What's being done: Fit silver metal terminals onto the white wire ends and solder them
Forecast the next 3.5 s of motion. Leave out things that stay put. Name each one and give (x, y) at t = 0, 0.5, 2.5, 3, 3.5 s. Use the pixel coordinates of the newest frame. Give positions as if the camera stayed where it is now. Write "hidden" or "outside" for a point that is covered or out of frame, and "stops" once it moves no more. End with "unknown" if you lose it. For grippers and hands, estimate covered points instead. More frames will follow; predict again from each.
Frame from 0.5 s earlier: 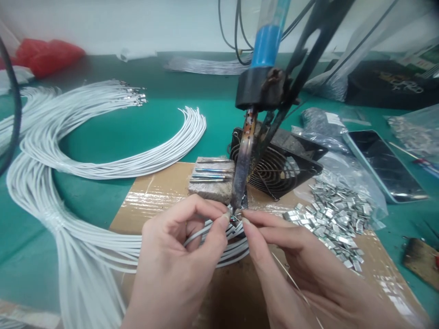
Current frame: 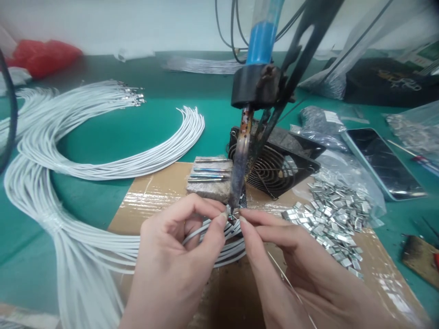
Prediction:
thin solder wire: hidden hidden (287, 283) (418, 283) (360, 301)

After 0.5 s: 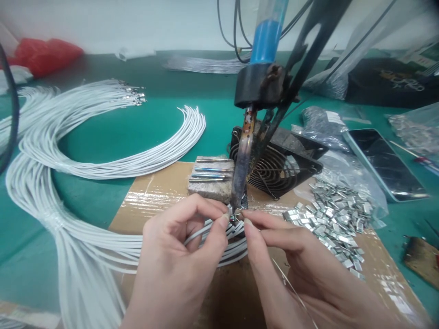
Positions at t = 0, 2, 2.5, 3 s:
thin solder wire: hidden (289, 284) (421, 285) (362, 303)

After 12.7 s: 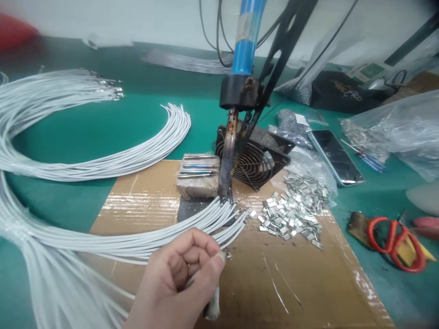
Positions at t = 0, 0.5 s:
thin solder wire: (276, 287) (268, 299)

